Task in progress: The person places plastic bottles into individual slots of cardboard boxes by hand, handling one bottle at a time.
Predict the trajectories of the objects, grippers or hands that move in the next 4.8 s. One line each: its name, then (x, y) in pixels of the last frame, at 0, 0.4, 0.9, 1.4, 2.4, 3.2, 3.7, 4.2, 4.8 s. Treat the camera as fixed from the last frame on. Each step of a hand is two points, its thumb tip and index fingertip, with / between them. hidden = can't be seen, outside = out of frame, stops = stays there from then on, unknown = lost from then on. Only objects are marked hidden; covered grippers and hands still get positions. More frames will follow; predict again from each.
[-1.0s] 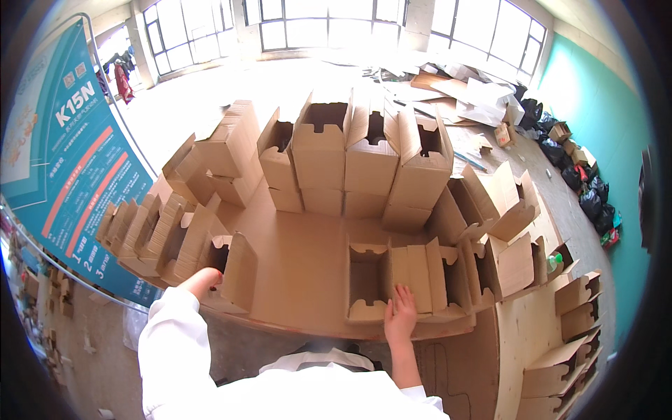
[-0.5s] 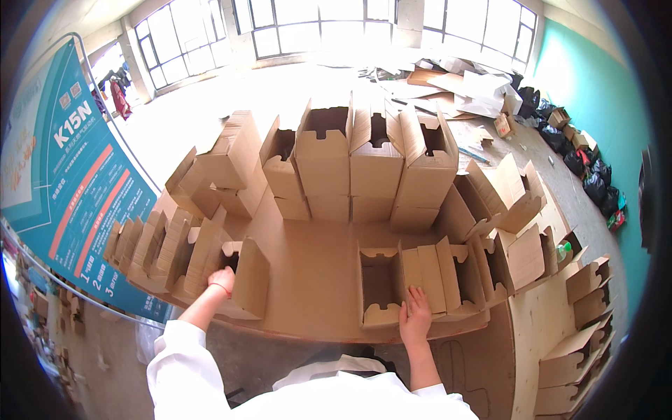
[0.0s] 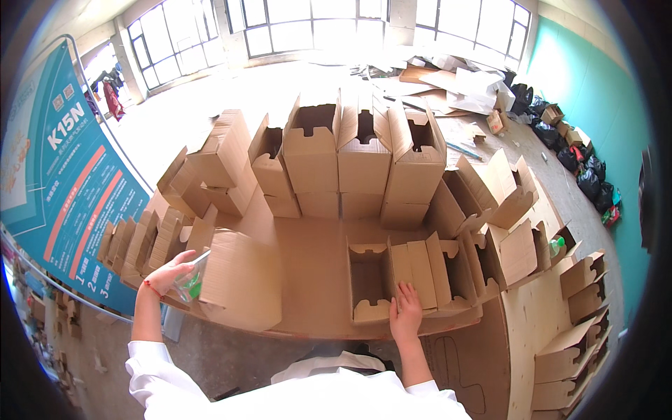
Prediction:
clear plastic bottle with green cap: (190, 279) (210, 259) (374, 290) (366, 279) hidden hidden hidden hidden hidden
small cardboard box: (239, 279) (279, 278) (279, 278) (279, 278) (279, 278) (279, 278) (274, 274) (311, 287) (311, 287)
left hand: (192, 266)/(193, 253) (192, 275)/(203, 256) (375, 290)/(376, 280) (371, 305)/(371, 286) (356, 288)/(344, 264) (341, 299)/(332, 280) (263, 286)/(254, 264) (194, 251)/(197, 241) (192, 281)/(194, 280)
right hand: (394, 300)/(397, 288) (393, 301)/(396, 289) (392, 301)/(395, 287) (390, 302)/(392, 287) (372, 319)/(371, 302) (373, 322)/(377, 299) (288, 295)/(303, 273) (337, 310)/(341, 284) (337, 312)/(342, 285)

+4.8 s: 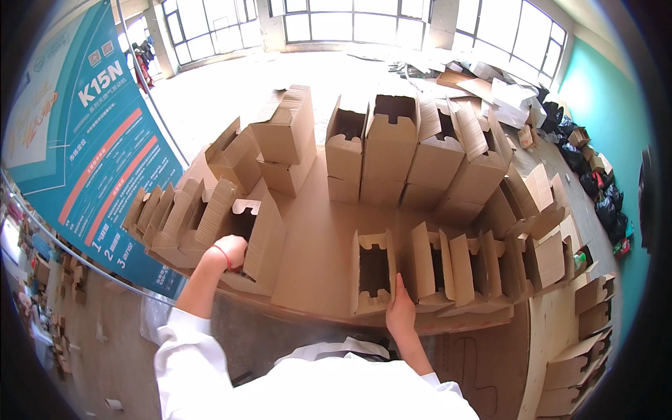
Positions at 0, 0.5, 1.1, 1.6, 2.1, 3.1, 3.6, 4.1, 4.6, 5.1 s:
clear plastic bottle with green cap: hidden hidden (233, 240) (346, 284) (370, 271) (348, 291) (349, 264) hidden hidden hidden
small cardboard box: (374, 272) (372, 272) (369, 271) (365, 271) (371, 269) (350, 269) (353, 265) (354, 268) (354, 268) (393, 268)
left hand: (239, 258)/(240, 257) (266, 262)/(260, 264) (228, 228)/(240, 237) (312, 281)/(339, 294) (367, 290)/(347, 258) (370, 282)/(345, 266) (352, 291)/(356, 270) (348, 256)/(348, 230) (348, 250)/(333, 231) (384, 263)/(376, 254)
right hand: (392, 300)/(401, 273) (391, 301)/(400, 273) (388, 301)/(397, 273) (382, 292)/(392, 273) (379, 297)/(386, 283) (374, 297)/(375, 281) (372, 297)/(376, 283) (361, 306)/(373, 270) (350, 308)/(358, 276) (376, 314)/(383, 288)

